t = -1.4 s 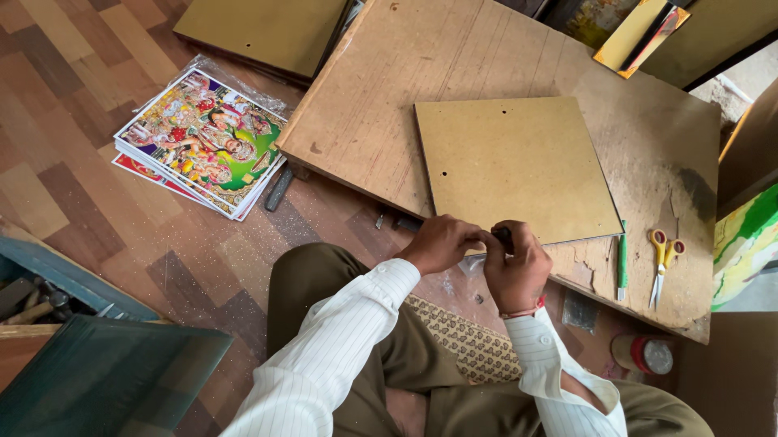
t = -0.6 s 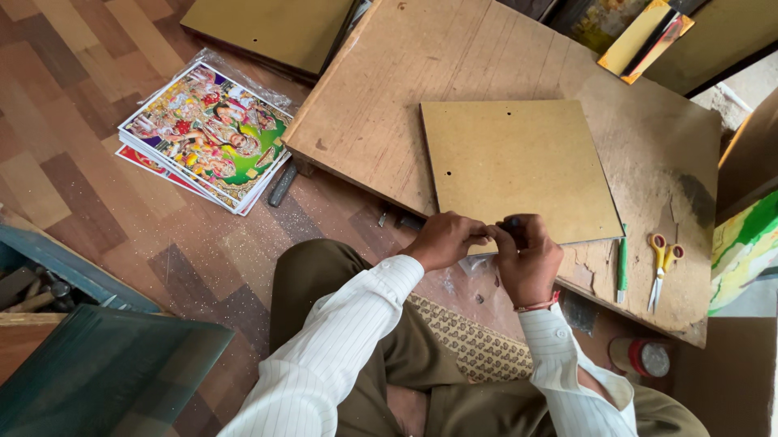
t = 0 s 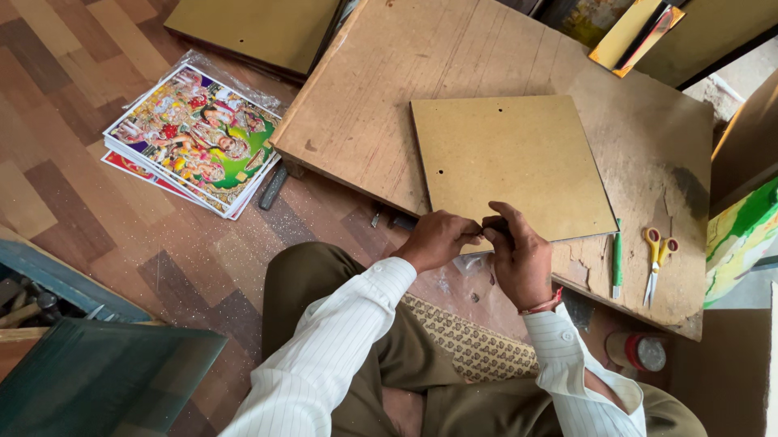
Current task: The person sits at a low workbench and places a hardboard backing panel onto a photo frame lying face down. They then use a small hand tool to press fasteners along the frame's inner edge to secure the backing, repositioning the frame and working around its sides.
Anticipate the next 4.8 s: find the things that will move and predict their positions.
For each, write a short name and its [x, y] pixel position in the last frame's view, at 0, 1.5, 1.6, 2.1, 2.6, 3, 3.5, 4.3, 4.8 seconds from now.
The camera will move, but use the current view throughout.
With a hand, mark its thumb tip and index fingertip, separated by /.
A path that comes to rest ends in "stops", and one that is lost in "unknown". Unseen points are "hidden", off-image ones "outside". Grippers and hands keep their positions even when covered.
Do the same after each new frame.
small black-handled screwdriver: [494, 226] [492, 223] [492, 224] [492, 225] [503, 230] [495, 224] [503, 234] [510, 228] [449, 341]
left hand: [482, 238]/[477, 235] [480, 239]/[478, 235] [480, 239]/[478, 236] [481, 238]/[478, 237] [483, 241]/[477, 237] [482, 234]/[480, 234] [481, 237]/[478, 237] [477, 233]/[483, 226] [457, 233]/[462, 231]
right hand: [492, 229]/[495, 203] [494, 228]/[495, 206] [495, 229]/[495, 207] [495, 229]/[494, 212] [496, 227]/[504, 222] [498, 227]/[501, 205] [494, 228]/[506, 217] [514, 217]/[526, 221] [438, 357]/[437, 341]

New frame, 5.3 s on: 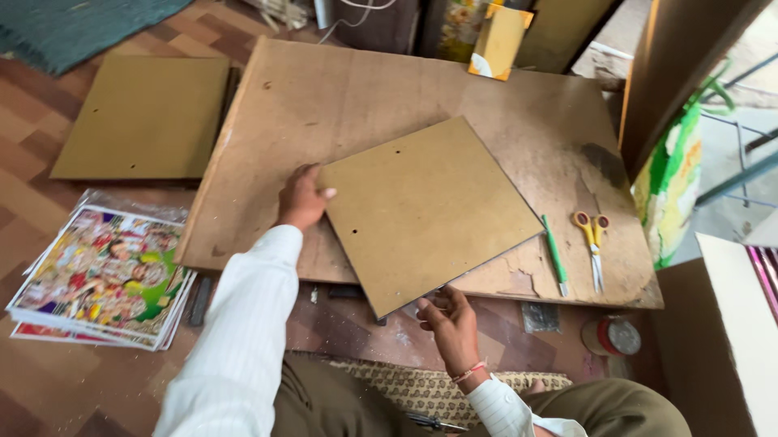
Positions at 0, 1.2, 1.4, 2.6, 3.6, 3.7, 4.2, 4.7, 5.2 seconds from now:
photo frame with tan hardboard backing: [424, 209] [403, 199] [404, 200] [403, 203] [402, 200] [401, 197] [397, 202] stops
left hand: [342, 184]/[321, 150] [353, 270]/[351, 274] [351, 270]/[349, 275] [345, 271]/[344, 277] [343, 258]/[337, 253] [365, 262]/[361, 257] [410, 315]/[412, 310] [400, 278]/[401, 277] [395, 272]/[396, 268]
right hand: [424, 302]/[434, 285] [448, 294]/[444, 287] [429, 299]/[427, 294] [416, 293]/[417, 285] [422, 286]/[417, 279] [423, 290]/[419, 282] [422, 312]/[424, 300] [427, 306]/[425, 300] [424, 310]/[421, 306]

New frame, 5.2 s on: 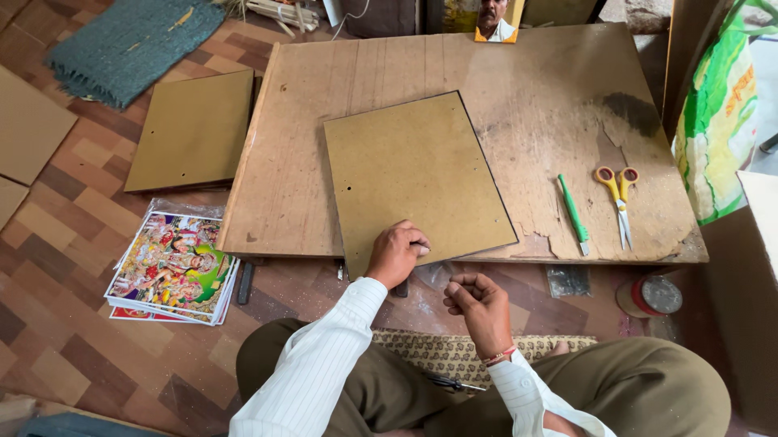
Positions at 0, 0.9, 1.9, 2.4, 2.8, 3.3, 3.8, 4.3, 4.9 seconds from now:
small black-handled screwdriver: [452, 384] [449, 378] [437, 232] [421, 236] [422, 236] [419, 236] [423, 237] [438, 233] [431, 235]
left hand: [424, 250]/[425, 246] [430, 241]/[429, 235] [446, 237]/[447, 234] [449, 239]/[452, 239] [451, 241]/[453, 239] [451, 240]/[453, 238] [452, 240]/[455, 238] [450, 240]/[454, 238] [446, 238]/[452, 237]
right hand: [455, 285]/[452, 281] [467, 377]/[460, 367] [472, 225]/[478, 185] [463, 226]/[467, 195] [463, 226]/[469, 195] [463, 226]/[465, 197] [460, 226]/[473, 198] [464, 221]/[491, 195] [458, 224]/[475, 204]

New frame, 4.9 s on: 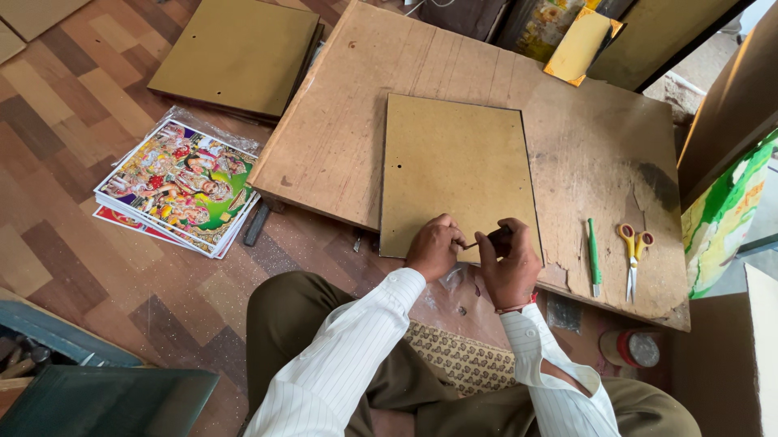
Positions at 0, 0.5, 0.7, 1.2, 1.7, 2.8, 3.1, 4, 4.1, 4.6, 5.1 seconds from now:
small black-handled screwdriver: [492, 237] [496, 238] [498, 237] [496, 235] [498, 234] [491, 228] [491, 224] [487, 220] [486, 225] [487, 222] [490, 219]
left hand: [454, 245]/[461, 246] [457, 246]/[462, 248] [458, 245]/[463, 246] [456, 244]/[462, 245] [455, 244]/[462, 245] [472, 243]/[471, 239] stops
right hand: [479, 235]/[503, 222] [489, 237]/[508, 220] [487, 235]/[512, 217] [485, 234]/[511, 215] [487, 234]/[504, 229] [482, 226]/[492, 211] [481, 224]/[492, 206] [478, 220]/[489, 204] [485, 224]/[488, 204] [484, 223]/[490, 203] [486, 221]/[495, 203]

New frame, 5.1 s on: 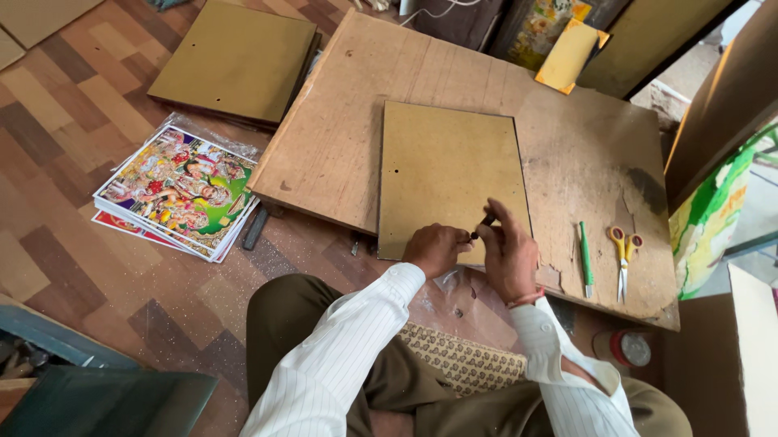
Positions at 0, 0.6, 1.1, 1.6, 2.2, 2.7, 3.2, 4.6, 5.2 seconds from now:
photo frame with tan hardboard backing: [451, 185] [450, 185] [451, 185] [451, 185] [450, 184] [452, 182] [451, 185] [417, 191] [423, 191]
small black-handled screwdriver: [484, 223] [483, 225] [487, 229] [481, 228] [486, 229] [497, 282] [443, 371] stops
left hand: [471, 244]/[468, 243] [470, 246]/[469, 244] [471, 247]/[469, 244] [468, 245]/[468, 242] [469, 246]/[468, 244] [446, 242]/[453, 246] [428, 232]/[427, 218] [422, 255]/[429, 263] [436, 260]/[440, 269]
right hand: [480, 225]/[489, 208] [481, 227]/[487, 207] [482, 226]/[492, 222] [479, 229]/[482, 221] [477, 228]/[488, 227] [460, 286]/[462, 275] [446, 309]/[454, 290] [442, 277]/[450, 275] [442, 283]/[450, 277]

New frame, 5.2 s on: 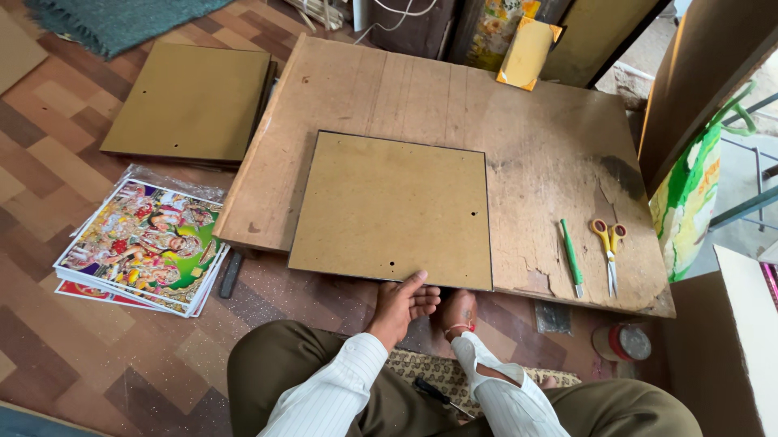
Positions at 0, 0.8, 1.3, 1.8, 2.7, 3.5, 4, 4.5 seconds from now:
small black-handled screwdriver: [439, 396] [439, 396] [439, 396] [412, 385] [531, 261] [489, 256] stops
left hand: [422, 273]/[427, 280] [448, 312]/[453, 305] [437, 297]/[440, 299] [440, 266]/[443, 264] [444, 263]/[442, 260] [448, 268]/[448, 263] stops
right hand: [433, 293]/[440, 285] [463, 309]/[467, 302] [446, 310]/[449, 306] [410, 389]/[411, 382] [498, 261]/[508, 234] [481, 255]/[485, 224] [480, 257]/[480, 228] [482, 256]/[479, 230]

